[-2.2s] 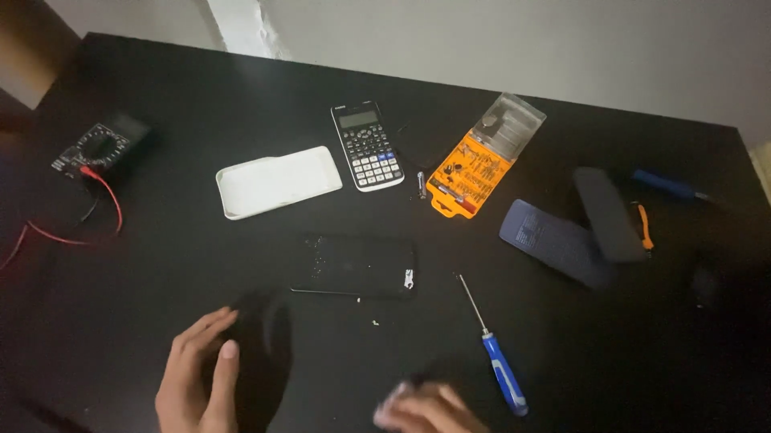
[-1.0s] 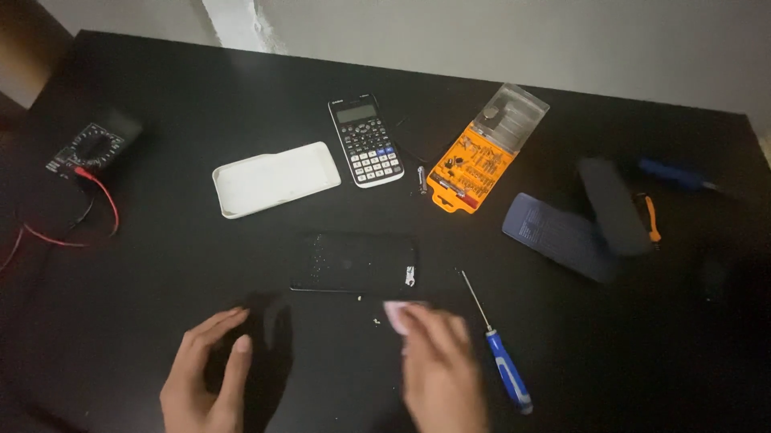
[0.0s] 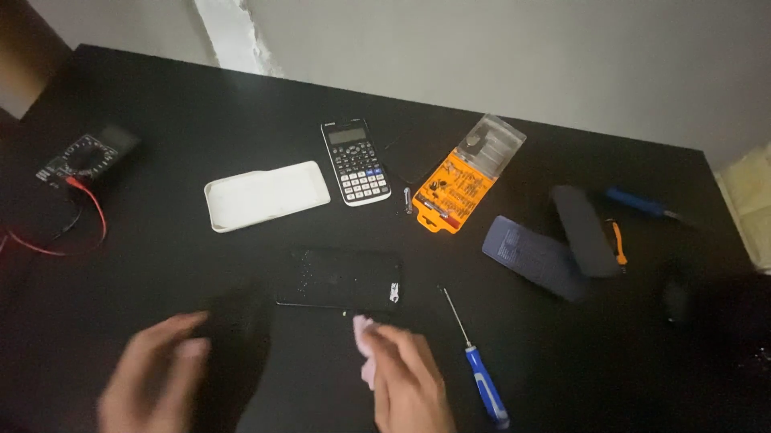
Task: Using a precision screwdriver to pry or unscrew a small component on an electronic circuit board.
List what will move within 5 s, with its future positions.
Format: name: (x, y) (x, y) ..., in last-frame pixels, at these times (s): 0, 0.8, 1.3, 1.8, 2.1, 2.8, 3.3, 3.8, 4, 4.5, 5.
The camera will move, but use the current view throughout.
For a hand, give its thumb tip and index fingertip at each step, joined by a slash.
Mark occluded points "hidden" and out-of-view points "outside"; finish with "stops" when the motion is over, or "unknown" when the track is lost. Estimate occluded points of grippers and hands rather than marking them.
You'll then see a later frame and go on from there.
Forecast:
pink cleaning cloth: (365, 346) (350, 349) (513, 336) (555, 318) stops
blue and gray screwdriver: (476, 361) (476, 361) (476, 361) (474, 367) (492, 365) (487, 255) (472, 291) (468, 320) (459, 299) (447, 300) (450, 311)
black phone-like device with silver component: (341, 278) (341, 271) (342, 271) (345, 281) (348, 277) (368, 272) (354, 265) (354, 275) (351, 279) stops
left hand: (188, 347)/(197, 319) (301, 316)/(294, 262) (306, 320)/(288, 255) (308, 321)/(294, 258) (303, 319)/(295, 260) (389, 303)/(374, 237) (384, 292)/(360, 230) (394, 304)/(354, 239) (394, 309)/(353, 245) (397, 311)/(357, 236) (389, 312)/(386, 235)
right hand: (370, 363)/(360, 332) (396, 339)/(386, 315) (517, 341)/(523, 300) (460, 381)/(481, 349) (485, 376)/(495, 357) (501, 267)/(484, 252) (491, 299)/(465, 285) (452, 320)/(450, 315) (438, 296)/(435, 298) (434, 290)/(428, 292) (432, 297)/(423, 301)

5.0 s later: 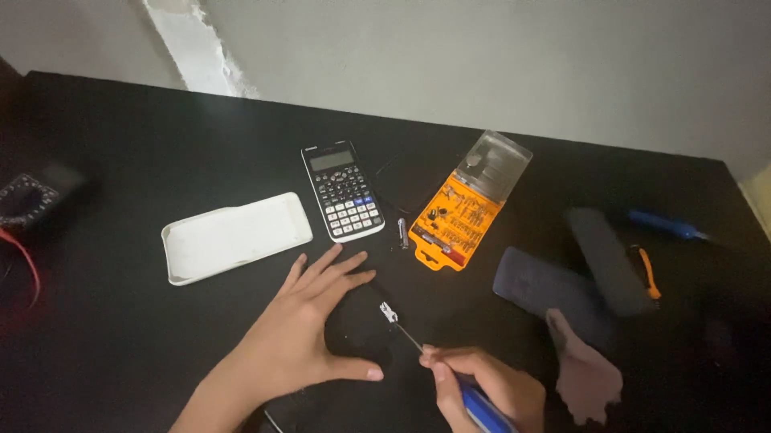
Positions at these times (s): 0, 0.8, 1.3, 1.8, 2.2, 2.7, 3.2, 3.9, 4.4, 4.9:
blue and gray screwdriver: (464, 388) (446, 378) (456, 387) (457, 391) (452, 383) (446, 385) (437, 387) (439, 387) (417, 386) (425, 390)
black phone-like device with silver component: (335, 343) (333, 340) (332, 344) (332, 345) (331, 345) (330, 346) (341, 360) stops
left hand: (384, 378)/(378, 278) (382, 372)/(367, 262) (384, 371)/(366, 260) (383, 368)/(365, 261) (383, 371)/(366, 261) (385, 371)/(364, 262) (397, 370)/(360, 290) (394, 370)/(371, 300) (391, 365)/(368, 297) (392, 363)/(368, 293)
right hand: (438, 361)/(427, 366) (423, 352)/(413, 359) (436, 362)/(431, 365) (442, 368)/(430, 359) (431, 357)/(422, 360) (424, 360)/(413, 359) (414, 361)/(407, 366) (419, 358)/(410, 361) (399, 358)/(396, 361) (399, 356)/(394, 356)

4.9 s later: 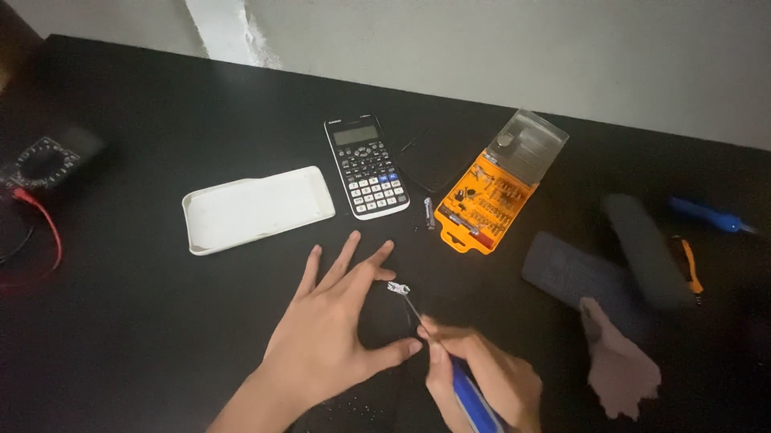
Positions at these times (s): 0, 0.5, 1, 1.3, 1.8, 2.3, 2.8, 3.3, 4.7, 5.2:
blue and gray screwdriver: (458, 375) (452, 376) (453, 377) (472, 371) (457, 369) (475, 372) (456, 373) stops
right hand: (428, 338)/(422, 338) (426, 341)/(419, 343) (431, 338)/(425, 339) (445, 336)/(440, 335) (438, 340)/(430, 337) (451, 337)/(442, 334) (434, 341)/(423, 344) (440, 340)/(423, 343) (439, 341)/(427, 348) (432, 341)/(425, 349)

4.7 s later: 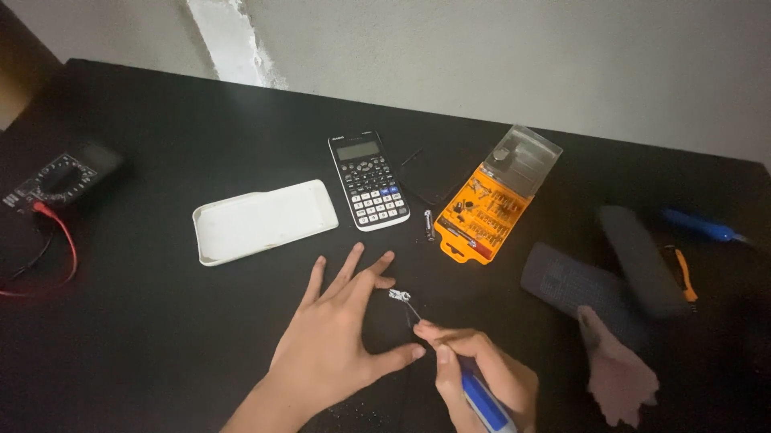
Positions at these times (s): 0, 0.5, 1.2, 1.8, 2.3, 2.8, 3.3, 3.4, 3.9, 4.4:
blue and gray screwdriver: (463, 376) (459, 375) (464, 377) (468, 377) (468, 376) (468, 376) (503, 365) (499, 357) (526, 335) (515, 354)
black phone-like device with silver component: (364, 348) (364, 348) (365, 347) (364, 348) (366, 348) (367, 345) (365, 342) (366, 341) (379, 345) (376, 338)
left hand: (421, 355)/(392, 286) (422, 352)/(392, 284) (422, 352)/(394, 286) (421, 354)/(392, 283) (421, 355)/(392, 287) (421, 351)/(391, 283) (420, 367)/(411, 286) (414, 368)/(401, 264) (415, 361)/(385, 277) (418, 408)/(421, 307)
right hand: (439, 343)/(428, 351) (432, 344)/(425, 352) (440, 347)/(431, 357) (441, 343)/(433, 353) (440, 345)/(435, 357) (443, 343)/(436, 353) (477, 336)/(464, 334) (505, 337)/(473, 332) (514, 315)/(497, 305) (476, 339)/(490, 357)

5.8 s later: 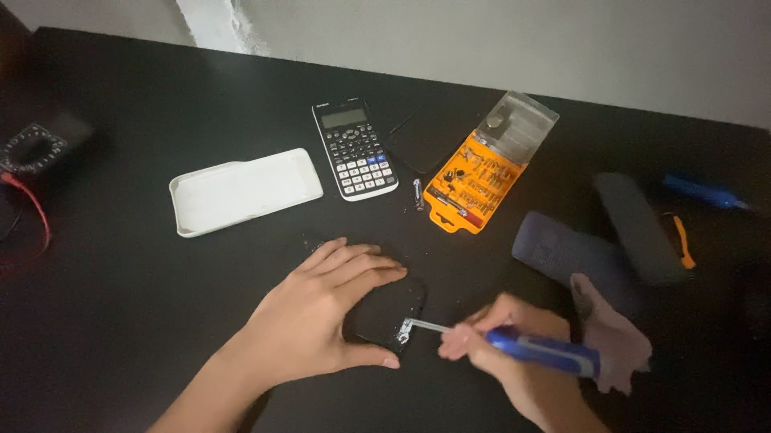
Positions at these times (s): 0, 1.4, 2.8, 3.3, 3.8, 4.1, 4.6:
right hand: (461, 322)/(480, 328) (450, 324)/(452, 345) (455, 330)/(473, 336) (451, 336)/(469, 344) (447, 339)/(469, 346) (443, 328)/(461, 333) (448, 343)/(446, 355)

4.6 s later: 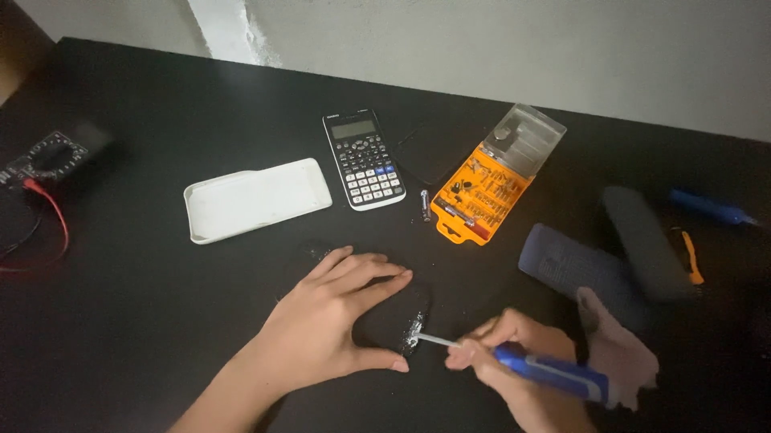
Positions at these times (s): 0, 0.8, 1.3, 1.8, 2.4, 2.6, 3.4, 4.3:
right hand: (453, 353)/(450, 365) (446, 341)/(459, 353) (449, 335)/(472, 352) (455, 346)/(455, 361) (453, 339)/(456, 358) (453, 338)/(455, 354) (455, 333)/(475, 352) (453, 343)/(484, 358)

